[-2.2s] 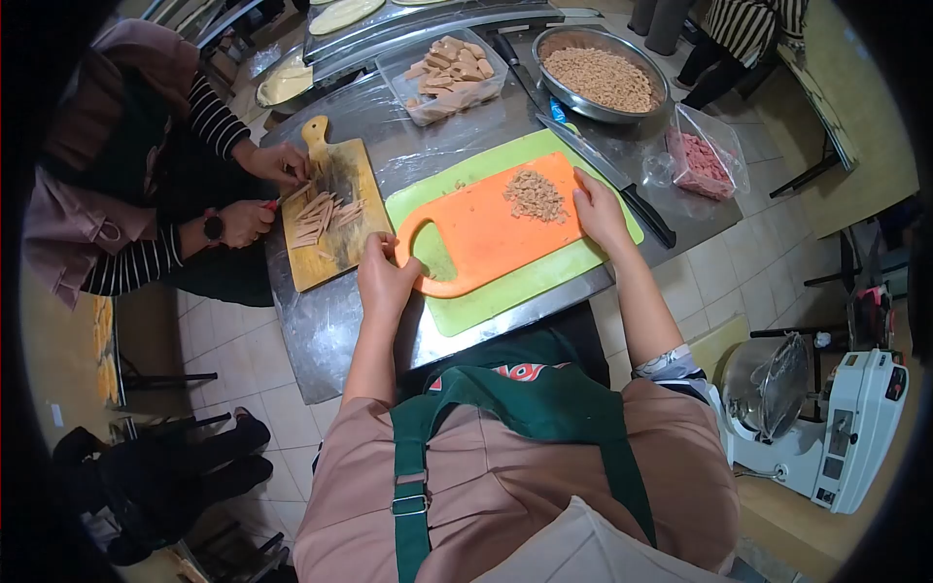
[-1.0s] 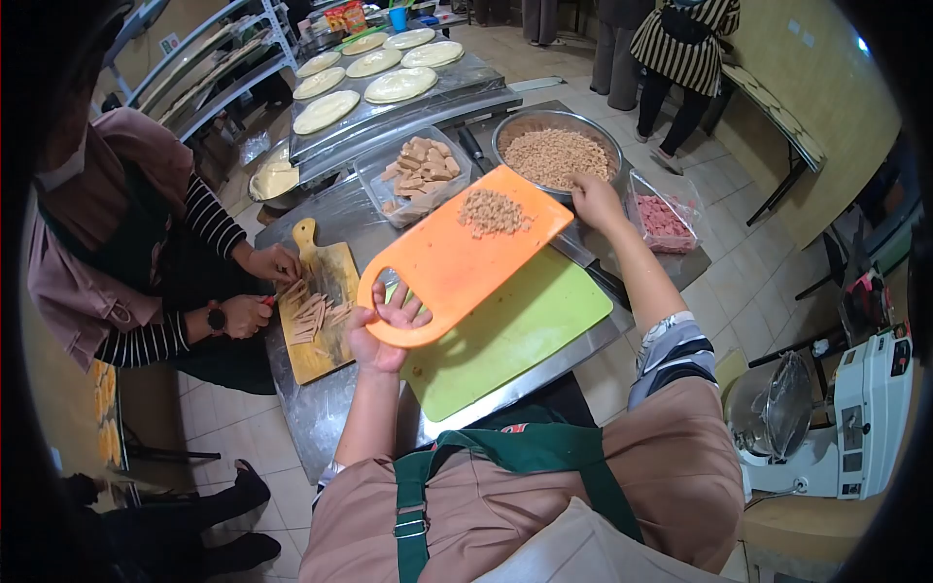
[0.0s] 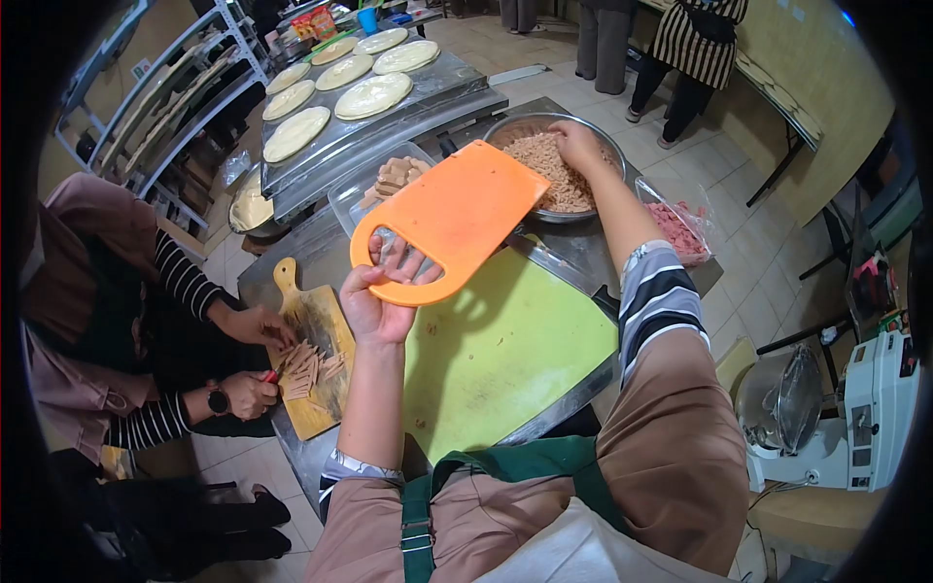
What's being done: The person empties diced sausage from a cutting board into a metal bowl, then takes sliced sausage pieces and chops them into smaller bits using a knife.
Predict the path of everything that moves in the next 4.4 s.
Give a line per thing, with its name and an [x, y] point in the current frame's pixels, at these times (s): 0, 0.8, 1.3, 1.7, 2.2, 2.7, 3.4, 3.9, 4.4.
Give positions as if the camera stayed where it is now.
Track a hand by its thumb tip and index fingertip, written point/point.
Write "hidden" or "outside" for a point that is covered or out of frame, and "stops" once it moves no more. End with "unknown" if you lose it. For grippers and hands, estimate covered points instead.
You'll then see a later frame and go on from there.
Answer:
orange plastic cutting board: [452, 222] [445, 251] [471, 354] [472, 366] [488, 363] stops
few coarse sausage scraps: hidden hidden hidden hidden hidden hidden hidden [592, 161] [507, 264]
left hand: [377, 275]/[377, 238] [363, 315]/[366, 275] [363, 427]/[373, 398] [383, 414]/[390, 398] [400, 405]/[386, 390] [404, 407]/[395, 395] stops
right hand: [548, 136]/[545, 130] [556, 158]/[552, 146] [561, 177]/[553, 168] [531, 177]/[525, 167] [548, 164]/[544, 156] [553, 150]/[549, 143] [587, 174]/[585, 168] [591, 172]/[588, 164] [516, 270]/[505, 261]

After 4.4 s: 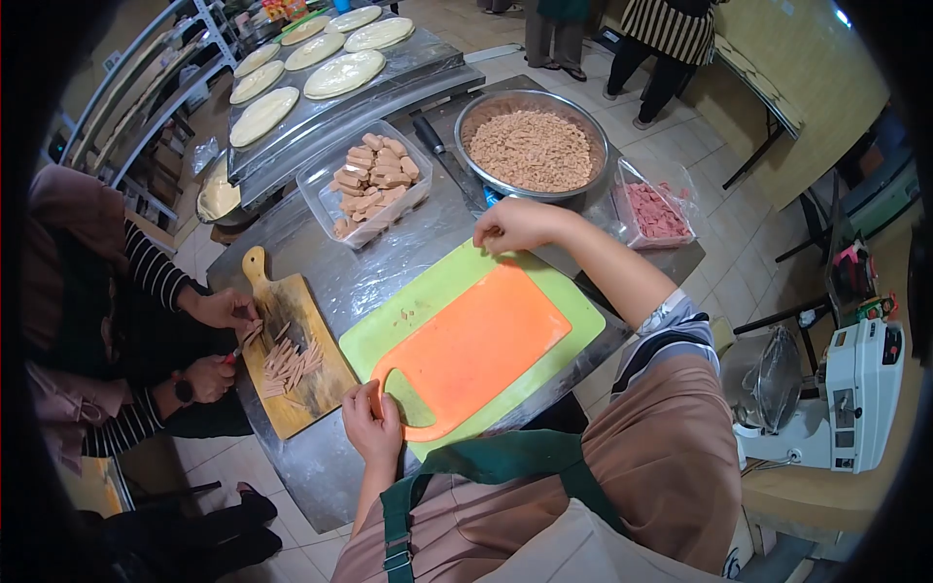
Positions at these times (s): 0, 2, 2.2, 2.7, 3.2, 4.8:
right hand: [496, 252]/[484, 242] [510, 173]/[504, 168] [510, 170]/[503, 164] [493, 141]/[503, 117] [561, 158]/[552, 150] [571, 153]/[564, 149]

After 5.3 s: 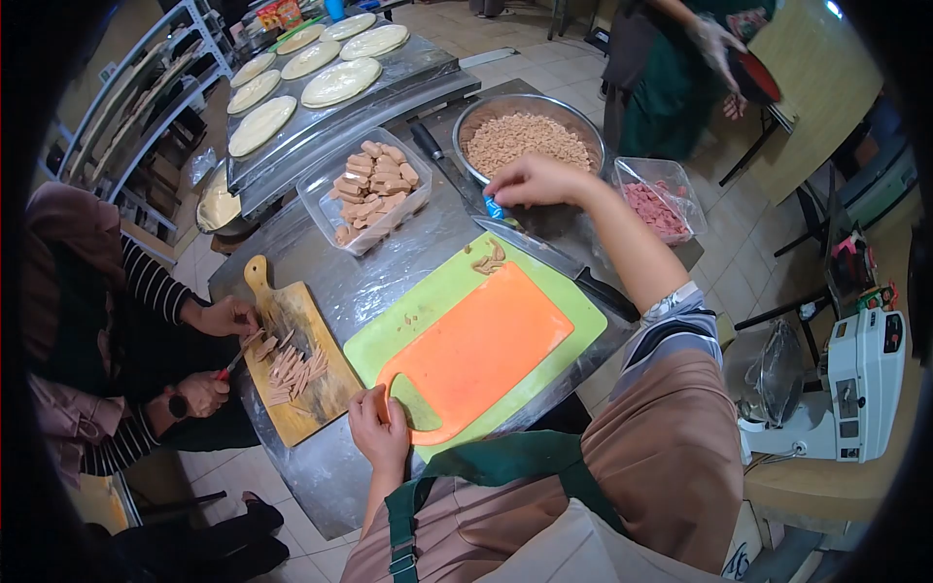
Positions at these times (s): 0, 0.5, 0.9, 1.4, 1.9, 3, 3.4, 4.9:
left hand: [391, 404]/[382, 390] [391, 403]/[382, 390] [389, 403]/[382, 391] [389, 403]/[381, 392] [381, 405]/[377, 392] [384, 415]/[385, 401] [368, 424]/[369, 413] [300, 440]/[290, 429]
right hand: [504, 199]/[494, 193] [538, 143]/[539, 133] [533, 145]/[524, 137] [541, 142]/[540, 139] [539, 151]/[529, 138] [466, 312]/[457, 287] [380, 354]/[361, 332] [292, 389]/[281, 377]

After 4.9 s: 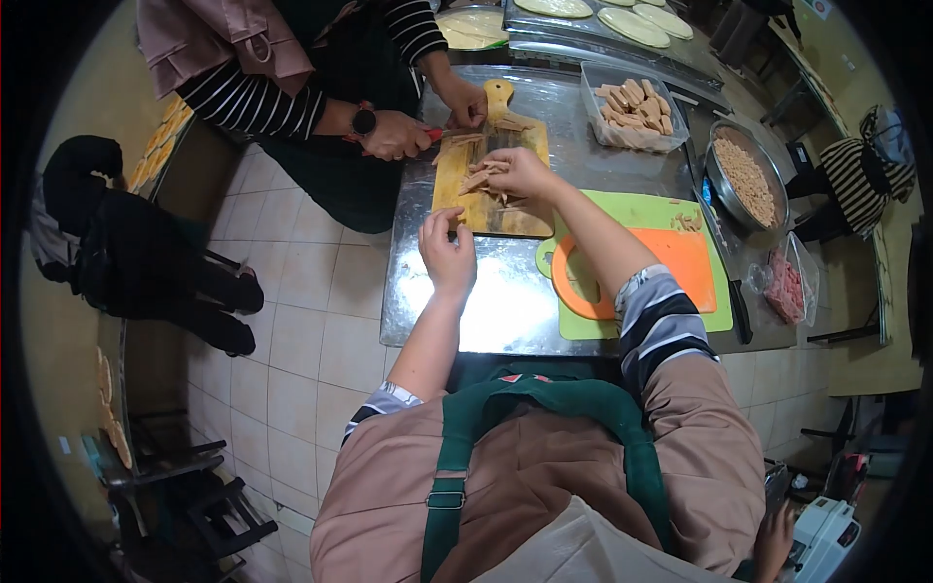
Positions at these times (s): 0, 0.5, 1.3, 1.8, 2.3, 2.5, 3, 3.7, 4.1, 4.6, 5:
bunch of sausage strips: [484, 175] [507, 168] [622, 254] [644, 261] [644, 263] [647, 268] stops
blue-handled knife: [703, 187] [703, 187] [703, 187] [703, 187] [703, 187] [703, 187] [703, 187] [703, 187] [703, 187] [696, 166] [712, 138]
large black-handled chef's knife: [729, 274] [729, 274] [729, 274] [729, 274] [729, 274] [729, 274] [727, 267] [721, 245] [721, 250] [721, 256] [722, 261]
left hand: [460, 228]/[459, 213] [459, 228]/[460, 213] [575, 245]/[578, 225] [654, 279]/[655, 233] [639, 286]/[646, 246] [650, 283]/[661, 243] [657, 278]/[659, 263] stops
right hand: [486, 185]/[479, 171] [501, 157]/[493, 150] [626, 246]/[625, 239] [667, 263]/[664, 246] [650, 282]/[658, 249] [688, 276]/[695, 249] [732, 298]/[738, 274] [729, 242]/[728, 229] [703, 178]/[699, 182] [705, 167]/[704, 163] [715, 160]/[726, 141]

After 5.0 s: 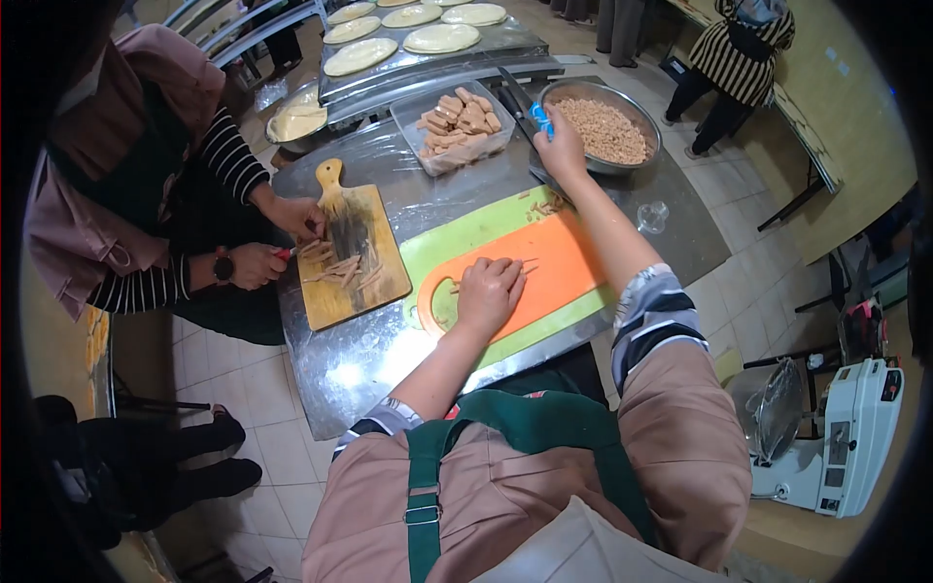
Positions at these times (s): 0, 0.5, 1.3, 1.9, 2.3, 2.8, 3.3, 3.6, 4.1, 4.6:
blue-handled knife: [535, 111] [588, 189] [592, 194] stops
slim knife with black and grey handle: [516, 117] [516, 117] [513, 106] [513, 73] [605, 79] [590, 284] [574, 303] [562, 304] [557, 308] [563, 312]
right hand: [542, 132]/[546, 107] [603, 210]/[602, 192] [505, 107]/[503, 105] [514, 77]/[509, 74] [619, 85]/[614, 68] [609, 324]/[612, 297] [591, 342]/[594, 310] [583, 342]/[586, 312] [576, 350]/[586, 335] [585, 353]/[593, 348]

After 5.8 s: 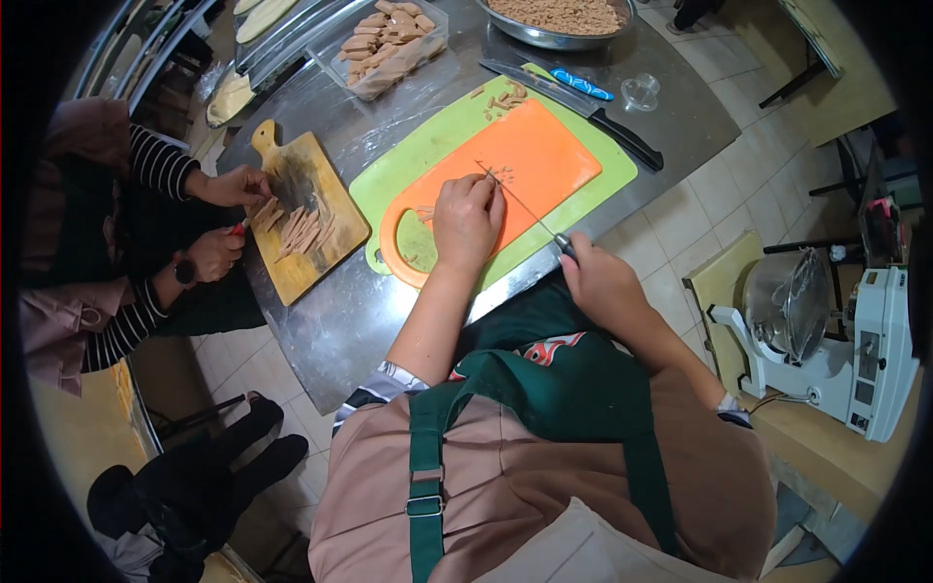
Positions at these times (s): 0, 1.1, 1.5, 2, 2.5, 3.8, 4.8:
bunch of sausage strips: [490, 182] [487, 184] [486, 187] [481, 190] [480, 195] stops
slim knife with black and grey handle: [535, 219] [550, 224] [528, 217] [539, 227] [538, 229] [537, 232] [544, 241]
right hand: [566, 262]/[578, 253] [582, 273]/[594, 261] [561, 263]/[573, 251] [567, 268]/[580, 257] [567, 271]/[580, 260] [568, 275]/[579, 264] [578, 287]/[590, 274]

